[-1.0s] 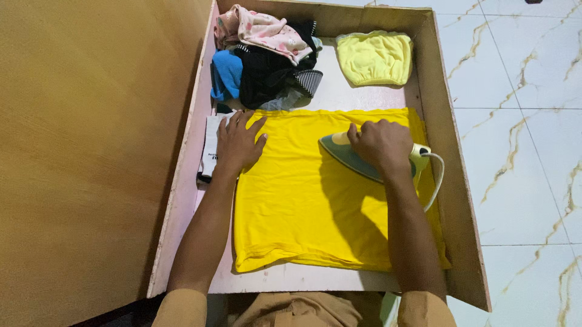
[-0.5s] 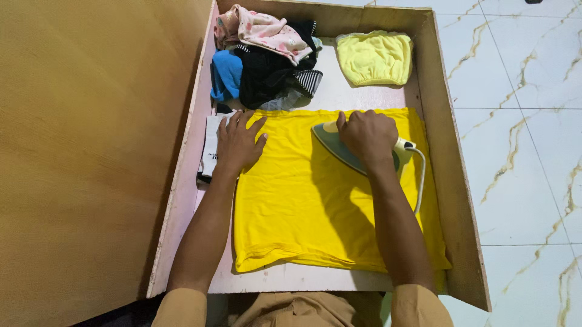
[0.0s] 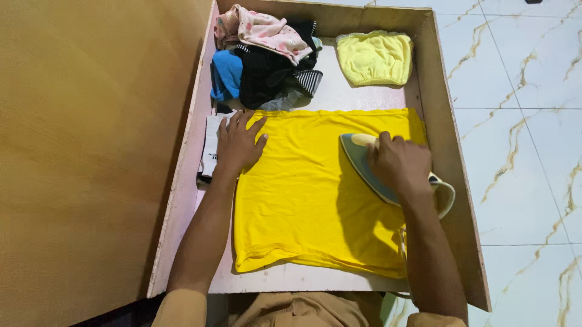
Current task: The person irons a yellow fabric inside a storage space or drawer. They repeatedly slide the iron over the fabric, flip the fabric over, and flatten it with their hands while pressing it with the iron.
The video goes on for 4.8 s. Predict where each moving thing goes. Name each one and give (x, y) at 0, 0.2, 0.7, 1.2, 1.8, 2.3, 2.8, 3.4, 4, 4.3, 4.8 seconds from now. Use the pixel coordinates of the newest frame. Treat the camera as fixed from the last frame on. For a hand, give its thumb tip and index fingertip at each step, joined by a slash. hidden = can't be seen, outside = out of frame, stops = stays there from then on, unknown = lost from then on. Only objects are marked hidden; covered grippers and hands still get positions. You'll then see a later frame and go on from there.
yellow and blue iron: (384, 170) (382, 168) (369, 159) (398, 209) (399, 192) (398, 194) (405, 183) (426, 157) (415, 162) (415, 172) (416, 179)
large bright yellow fabric: (335, 192) (335, 192) (335, 192) (335, 192) (335, 192) (335, 192) (335, 192) (339, 196) (340, 202) stops
left hand: (265, 137)/(263, 119) (265, 137)/(263, 118) (265, 137)/(262, 119) (265, 137)/(261, 118) (266, 137)/(261, 118) (266, 136)/(261, 118) (266, 137)/(261, 118) (340, 258)/(362, 233) (341, 286)/(371, 264) (295, 147)/(294, 128) (266, 135)/(261, 116)
right hand: (367, 144)/(383, 146) (363, 143)/(384, 149) (350, 136)/(372, 139) (396, 187)/(407, 181) (398, 170)/(410, 167) (396, 172)/(409, 170) (409, 159)/(424, 160) (431, 133)/(441, 130) (412, 140)/(421, 139) (412, 145)/(425, 140) (413, 151)/(426, 150)

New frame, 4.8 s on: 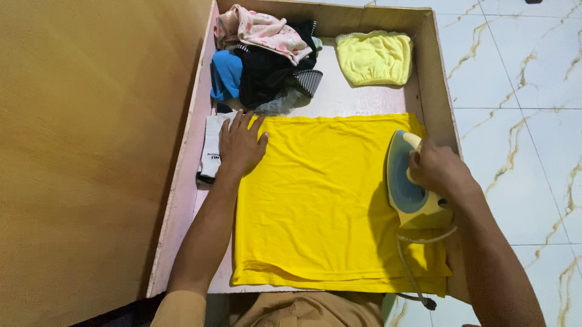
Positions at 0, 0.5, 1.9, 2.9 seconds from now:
yellow and blue iron: (416, 180) (416, 189) (404, 154) (401, 163)
left hand: (266, 135)/(261, 116) (257, 131)/(258, 115) (244, 123)/(239, 114) (248, 126)/(248, 114)
right hand: (412, 152)/(426, 151) (415, 161)/(427, 163) (405, 128)/(414, 129) (399, 138)/(410, 137)

